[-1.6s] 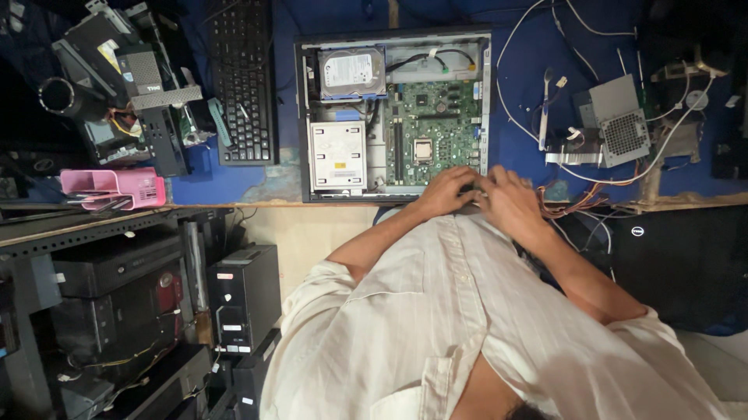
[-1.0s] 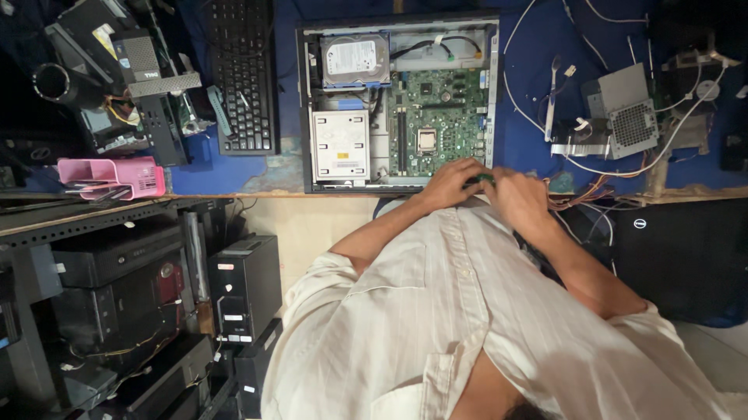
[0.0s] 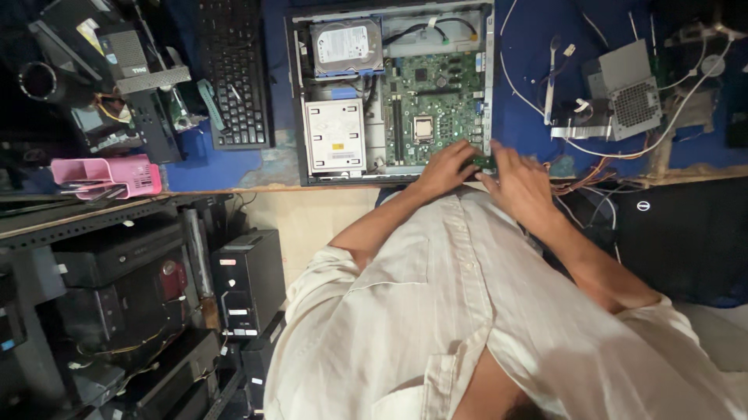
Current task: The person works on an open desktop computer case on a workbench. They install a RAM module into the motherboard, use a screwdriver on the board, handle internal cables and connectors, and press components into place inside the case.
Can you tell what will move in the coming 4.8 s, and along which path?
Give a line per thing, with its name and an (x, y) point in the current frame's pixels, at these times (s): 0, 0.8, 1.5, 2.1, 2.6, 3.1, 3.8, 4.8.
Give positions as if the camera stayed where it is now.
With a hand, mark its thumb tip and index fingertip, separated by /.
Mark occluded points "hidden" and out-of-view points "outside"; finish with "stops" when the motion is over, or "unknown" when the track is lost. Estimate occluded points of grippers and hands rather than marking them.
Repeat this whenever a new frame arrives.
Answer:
green-handled screwdriver: (482, 162) (480, 158) (484, 164) (496, 163) (505, 162) (518, 152) (514, 137) (518, 100)
left hand: (477, 169)/(478, 156) (459, 135)/(467, 121) (462, 133)/(471, 131) (466, 135)/(475, 140) (467, 142)/(474, 148) (465, 131)/(472, 129) (477, 145)/(477, 136) (357, 321)/(326, 311)
right hand: (481, 176)/(495, 145) (487, 170)/(482, 153) (480, 171)/(481, 157) (494, 169)/(493, 155) (504, 168)/(506, 157) (511, 157)/(518, 142) (492, 140)/(493, 138) (494, 87)/(509, 98)

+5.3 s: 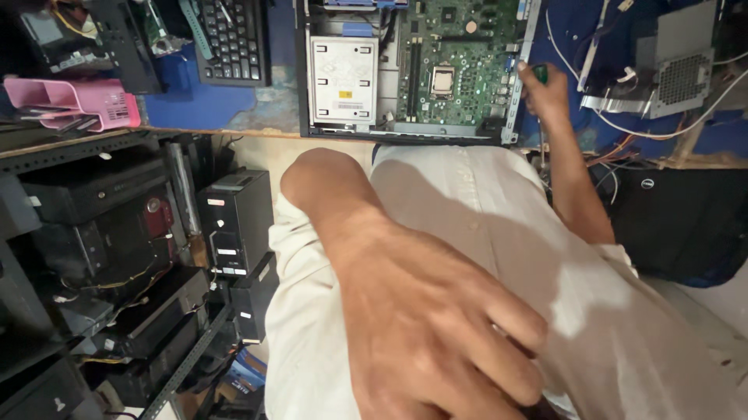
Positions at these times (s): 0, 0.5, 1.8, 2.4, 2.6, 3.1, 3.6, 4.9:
green-handled screwdriver: (539, 73) hidden (552, 29) (553, 36) (553, 38) stops
left hand: outside/(406, 371) (403, 80)/(457, 54) (414, 54)/(403, 45) (441, 62)/(416, 2) (423, 66)/(414, 4) (427, 35)/(433, 21) (425, 35)/(432, 19) (423, 41)/(431, 25)
right hand: (519, 61)/(524, 75) (539, 30)/(546, 35) (536, 25)/outside (521, 33)/(552, 6) (512, 34)/(548, 6) (494, 41)/(504, 32) (501, 44)/(506, 37) (475, 57)/(482, 21)

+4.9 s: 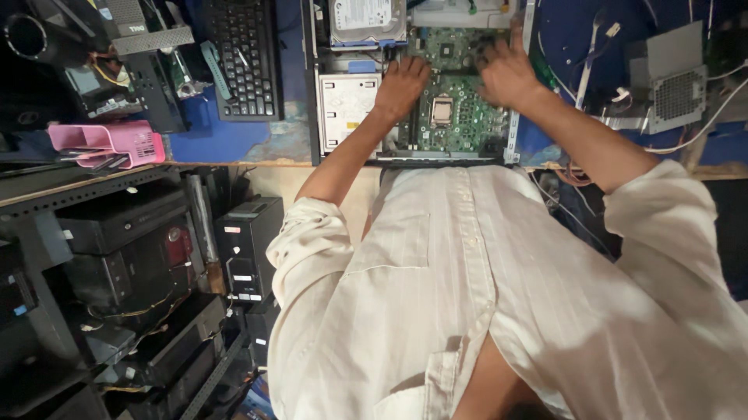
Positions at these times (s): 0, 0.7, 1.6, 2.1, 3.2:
right hand: (472, 87)/(476, 55) (465, 86)/(451, 17) (460, 83)/(446, 20) (462, 80)/(453, 17) (490, 71)/(485, 52)

